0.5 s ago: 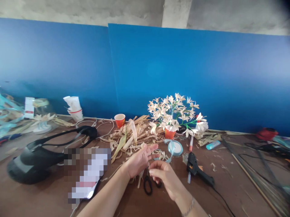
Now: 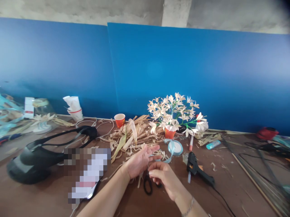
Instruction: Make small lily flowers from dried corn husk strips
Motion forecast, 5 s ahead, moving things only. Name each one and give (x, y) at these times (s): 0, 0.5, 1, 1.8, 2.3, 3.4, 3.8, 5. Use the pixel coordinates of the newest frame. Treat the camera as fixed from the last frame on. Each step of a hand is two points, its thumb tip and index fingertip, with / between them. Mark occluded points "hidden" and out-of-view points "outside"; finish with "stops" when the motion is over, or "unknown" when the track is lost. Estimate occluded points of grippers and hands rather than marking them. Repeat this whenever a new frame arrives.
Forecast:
small corn husk lily on a thin stem: (147, 158) (147, 158) (152, 153) (154, 152) (150, 149) (149, 149) (149, 149) (151, 146)
left hand: (146, 144)/(159, 147) (148, 146)/(160, 149) (157, 154)/(163, 153) (154, 155)/(157, 157) (150, 151)/(154, 151) (149, 151)/(150, 153) (150, 151)/(152, 151) (154, 149)/(154, 154)
right hand: (151, 174)/(150, 172) (151, 173)/(149, 168) (151, 164)/(151, 167) (155, 161)/(156, 165) (156, 161)/(154, 163) (156, 162)/(154, 162) (156, 161)/(154, 162) (155, 159)/(155, 161)

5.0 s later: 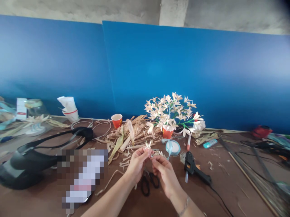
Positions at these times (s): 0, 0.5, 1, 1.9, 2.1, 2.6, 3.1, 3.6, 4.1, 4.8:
small corn husk lily on a thin stem: (148, 146) (150, 146) (149, 146) (151, 146) (156, 151) (157, 153) (159, 150) (159, 150) (153, 145) (154, 146)
black hot glue gun: (193, 168) (193, 168) (193, 168) (193, 168) (193, 168) (193, 168) (193, 168) (193, 168) (190, 165) (167, 162)
left hand: (151, 150)/(151, 154) (152, 151)/(151, 155) (151, 150)/(150, 153) (153, 152)/(152, 154) (157, 156)/(155, 159) (157, 161)/(156, 163) (157, 157)/(158, 160) (158, 157)/(156, 160) (153, 153)/(152, 156) (153, 153)/(153, 157)
right hand: (152, 160)/(152, 161) (153, 159)/(153, 162) (153, 157)/(152, 160) (157, 156)/(155, 154) (159, 155)/(156, 157) (157, 158)/(157, 164) (160, 153)/(160, 159) (159, 153)/(158, 159) (201, 177)/(197, 163) (167, 162)/(166, 162)

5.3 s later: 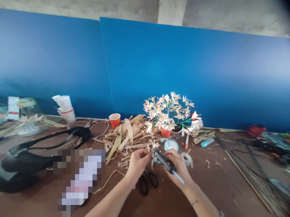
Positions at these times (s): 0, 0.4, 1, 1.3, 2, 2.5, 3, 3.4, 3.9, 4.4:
small corn husk lily on a thin stem: (154, 146) (154, 146) (154, 146) (154, 146) (159, 154) (145, 137) (146, 137) (144, 136) (142, 137) (152, 144)
light blue ribbon: (156, 161) (156, 161) (156, 161) (156, 161) (156, 161) (156, 161) (156, 161) (148, 158) (149, 154) (148, 157)
black hot glue gun: (164, 162) (165, 162) (164, 162) (164, 162) (176, 151) (189, 165) (187, 163) (190, 166) stops
left hand: (152, 154)/(151, 157) (152, 154)/(152, 157) (152, 154)/(151, 157) (152, 154)/(152, 157) (155, 160)/(155, 163) (145, 145)/(144, 148) (145, 145)/(144, 148) (144, 145)/(143, 147) (142, 145)/(141, 148) (150, 152)/(149, 153)
right hand: (167, 163)/(165, 163) (167, 163)/(165, 162) (167, 163)/(165, 163) (168, 163)/(165, 162) (169, 154)/(168, 158) (194, 171)/(192, 167) (186, 164)/(183, 161) (154, 155)/(154, 158) (157, 157)/(156, 158) (152, 157)/(152, 157)

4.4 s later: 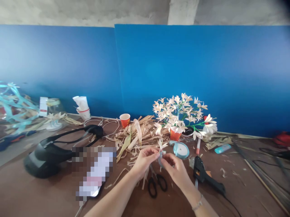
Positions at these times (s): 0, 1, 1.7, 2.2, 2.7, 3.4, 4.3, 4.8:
small corn husk lily on a thin stem: (161, 146) (151, 137) (165, 148) (165, 148) stops
light blue ribbon: (160, 159) (168, 159) (167, 155) (168, 155) (169, 155) (170, 156) (171, 158) (172, 158)
left hand: (159, 154)/(158, 155) (150, 145)/(149, 147) (159, 156)/(160, 158) (160, 157)/(160, 159) (160, 157)/(161, 159) (160, 158)/(161, 160) (160, 158)/(161, 161) (162, 157)/(162, 159)
right hand: (162, 159)/(161, 160) (164, 162)/(165, 164) (166, 154)/(167, 157) (165, 155)/(165, 153) (166, 154)/(166, 156) (165, 154)/(167, 157) (165, 154)/(167, 158) (168, 154)/(166, 154)

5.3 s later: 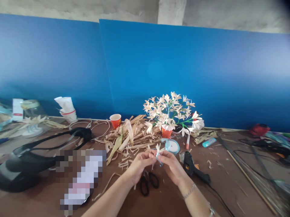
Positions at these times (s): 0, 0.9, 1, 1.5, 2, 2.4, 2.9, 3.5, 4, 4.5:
small corn husk lily on a thin stem: (159, 151) (159, 151) (159, 150) (157, 150) (158, 149) (157, 150) (157, 152) (155, 152) (153, 151) (153, 150)
light blue ribbon: (160, 161) (161, 162) (161, 162) (161, 163) (160, 163) (161, 163) (157, 159) (155, 159) stops
left hand: (157, 159)/(155, 162) (157, 160)/(156, 163) (156, 158)/(156, 160) (158, 159)/(155, 158) (152, 156)/(155, 156) (156, 157)/(155, 159) (155, 161)/(155, 161) (157, 158)/(153, 157) stops

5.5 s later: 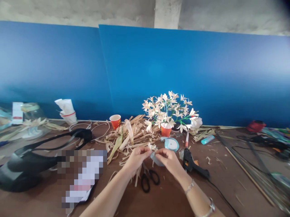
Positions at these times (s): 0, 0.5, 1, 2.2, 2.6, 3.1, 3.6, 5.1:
small corn husk lily on a thin stem: (152, 148) (154, 152) (159, 156) (158, 157) (157, 163) (159, 168) (160, 168) (154, 164)
light blue ribbon: (155, 159) (154, 163) (156, 162) (161, 158) (155, 159) (155, 162) (156, 161) (153, 164)
left hand: (153, 151)/(152, 154) (155, 157)/(153, 158) (156, 154)/(154, 155) (156, 155)/(154, 158) (156, 157)/(155, 159) (157, 159)/(155, 161) (157, 160)/(158, 160) (155, 159)/(152, 163)
right hand: (157, 154)/(156, 153) (159, 156)/(153, 156) (159, 154)/(158, 155) (159, 159)/(156, 158) (158, 161)/(158, 163) (158, 163)/(158, 165) (160, 164)/(158, 166) (155, 165)/(154, 163)

